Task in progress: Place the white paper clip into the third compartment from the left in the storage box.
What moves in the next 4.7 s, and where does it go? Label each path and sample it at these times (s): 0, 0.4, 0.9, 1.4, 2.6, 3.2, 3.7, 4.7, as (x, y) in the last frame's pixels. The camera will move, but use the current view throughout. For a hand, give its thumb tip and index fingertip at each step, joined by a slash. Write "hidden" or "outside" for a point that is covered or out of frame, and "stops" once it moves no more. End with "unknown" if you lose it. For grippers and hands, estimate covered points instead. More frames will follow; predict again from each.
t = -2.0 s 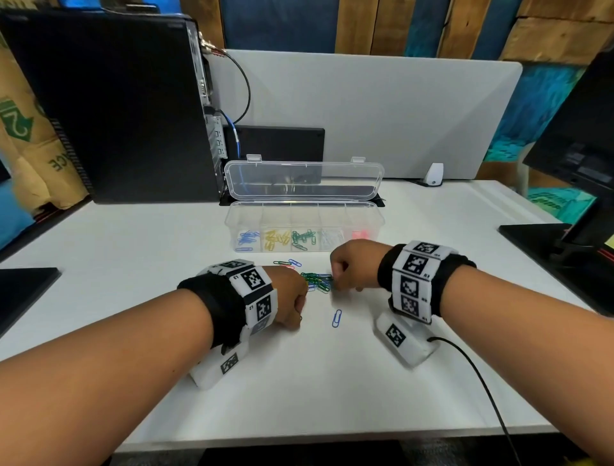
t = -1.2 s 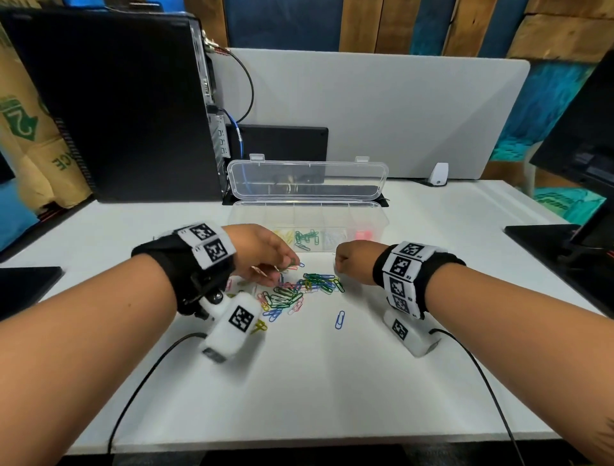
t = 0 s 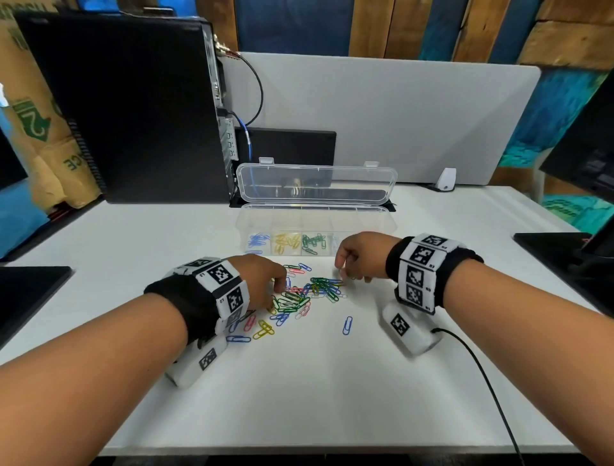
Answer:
bunch of green paper clips: hidden (346, 265) hidden hidden hidden (358, 277) (365, 276) (380, 274)
left hand: (273, 298)/(281, 291) (275, 307)/(277, 297) (272, 304)/(276, 297) (273, 289)/(272, 291) (290, 290)/(286, 291) (281, 301)/(283, 303) (277, 307)/(270, 304) (315, 289)/(310, 294)
right hand: (345, 272)/(341, 272) (344, 259)/(335, 266) (312, 285)/(318, 275) (320, 271)/(333, 268) (319, 284)/(323, 283) (356, 275)/(342, 276) (338, 283)/(339, 278) (378, 274)/(360, 277)

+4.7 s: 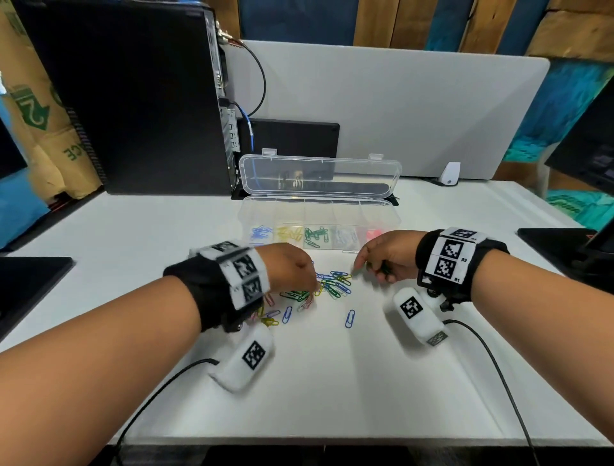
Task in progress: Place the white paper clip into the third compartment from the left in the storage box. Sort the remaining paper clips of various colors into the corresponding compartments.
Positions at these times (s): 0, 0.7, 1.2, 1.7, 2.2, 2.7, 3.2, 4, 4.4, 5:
bunch of green paper clips: hidden hidden hidden (293, 258) hidden hidden hidden (302, 201) (324, 233) (324, 233)
bunch of green paper clips: (384, 268) hidden hidden hidden hidden hidden hidden (324, 205) (327, 233) (327, 233)
left hand: (318, 282)/(313, 287) (320, 289)/(329, 289) (314, 284)/(315, 288) (298, 253)/(311, 248) (328, 277)/(332, 271) (325, 289)/(325, 282) (322, 283)/(315, 281) (312, 202)/(310, 204) (317, 195)/(319, 195) (321, 258)/(325, 255)
right hand: (381, 268)/(363, 271) (345, 275)/(352, 272) (336, 279)/(357, 270) (337, 280)/(345, 272) (342, 280)/(345, 277) (346, 257)/(351, 257) (348, 256)/(357, 256) (320, 199)/(330, 200) (324, 195)/(325, 192) (357, 266)/(350, 266)

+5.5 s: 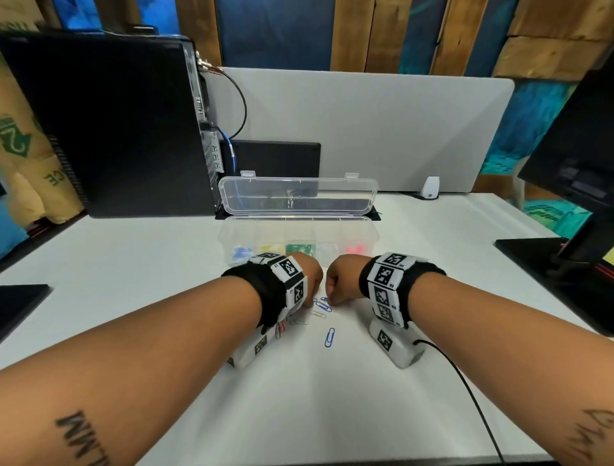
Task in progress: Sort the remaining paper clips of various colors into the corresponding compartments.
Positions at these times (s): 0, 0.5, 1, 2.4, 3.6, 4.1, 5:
left hand: (314, 299)/(310, 289) (306, 308)/(316, 291) (300, 281)/(310, 284) (298, 316)/(297, 305) (304, 305)/(296, 309) (290, 267)/(288, 272) (294, 319)/(297, 311)
right hand: (329, 300)/(331, 297) (336, 292)/(337, 286) (352, 294)/(341, 303) (334, 340)/(337, 334) (327, 296)/(331, 295) (323, 308)/(325, 306) (325, 296)/(319, 305)

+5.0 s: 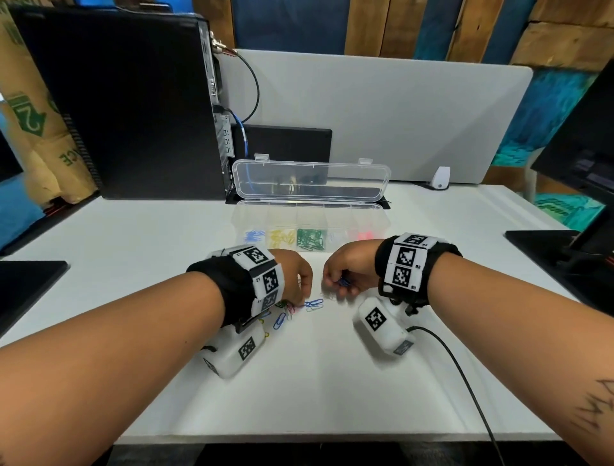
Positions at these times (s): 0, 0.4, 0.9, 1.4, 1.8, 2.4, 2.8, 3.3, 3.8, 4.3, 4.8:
bunch of blue paper clips: hidden hidden (268, 277) hidden hidden hidden hidden (232, 281) (233, 258) (233, 238) (233, 219)
bunch of blue paper clips: (344, 281) (323, 285) (328, 276) (333, 267) (336, 259) (332, 265) (330, 269) (326, 274) (305, 254) (285, 234) (264, 214)
left hand: (305, 301)/(308, 293) (303, 306)/(302, 300) (278, 276)/(292, 266) (284, 320)/(275, 314) (275, 313)/(281, 315) (281, 318)/(277, 314) (259, 282)/(253, 281) (231, 274)/(259, 276) (240, 334)/(237, 322) (239, 333)/(233, 324) (237, 227)/(236, 221)
right hand: (336, 280)/(331, 288) (317, 299)/(314, 295) (310, 298)/(318, 287) (314, 293)/(325, 289) (327, 261)/(316, 263) (298, 259)/(301, 256) (309, 269)/(306, 263) (315, 274)/(318, 280) (270, 313)/(263, 307) (267, 317)/(268, 314) (263, 219)/(272, 218)

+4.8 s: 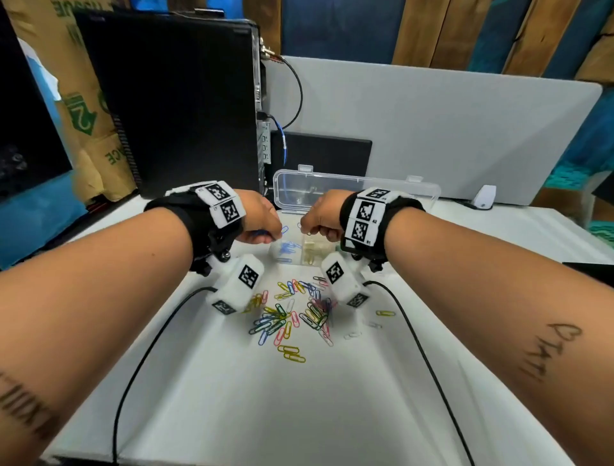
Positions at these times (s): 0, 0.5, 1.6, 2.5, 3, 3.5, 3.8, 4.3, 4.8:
bunch of blue paper clips: (273, 232) (288, 227) (287, 249) stops
bunch of blue paper clips: (305, 229) (292, 223) (289, 249) stops
bunch of yellow paper clips: (292, 354) (292, 354) (299, 358) (304, 353) (287, 273) (278, 272) hidden hidden hidden
left hand: (276, 240)/(276, 234) (284, 211)/(285, 211) (300, 353)/(292, 338) (298, 351)/(299, 345) (285, 289)/(297, 283) (275, 263)/(281, 262) (274, 249)/(271, 262) (248, 310)/(241, 298) (252, 298)/(245, 300)
right hand: (303, 233)/(312, 233) (292, 213)/(292, 209) (374, 316)/(370, 305) (378, 322)/(386, 320) (375, 298)/(375, 294) (356, 293)/(346, 302) (328, 297)/(329, 301) (300, 286)/(300, 276) (298, 292)/(307, 289)

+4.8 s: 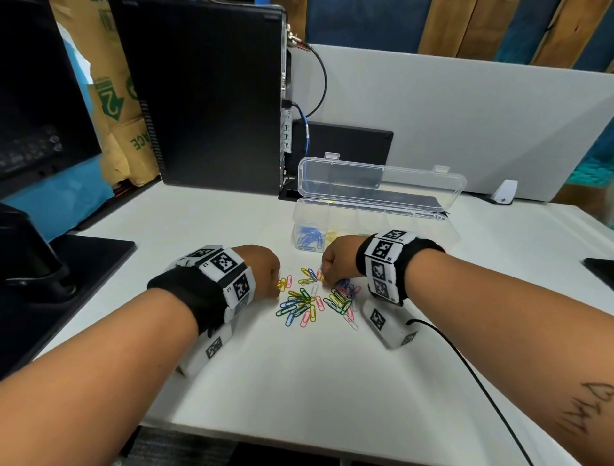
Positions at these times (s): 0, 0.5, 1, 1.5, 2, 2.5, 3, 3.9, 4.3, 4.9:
bunch of yellow paper clips: hidden hidden (251, 262) hidden hidden hidden (274, 251) hidden hidden hidden
left hand: (277, 282)/(272, 283) (269, 267)/(261, 267) (253, 259)/(267, 266) (286, 289)/(278, 279) (279, 287)/(275, 278) (280, 280)/(275, 279) (276, 248)/(279, 247) (293, 282)/(279, 271) (292, 277)/(284, 274) (293, 275)/(284, 271)
right hand: (322, 278)/(331, 275) (331, 256)/(328, 251) (301, 268)/(311, 260) (303, 283)/(306, 271) (295, 279)/(299, 267) (303, 280)/(308, 271) (326, 256)/(331, 257) (336, 297)/(345, 289) (353, 288)/(361, 288) (341, 302)/(348, 299)

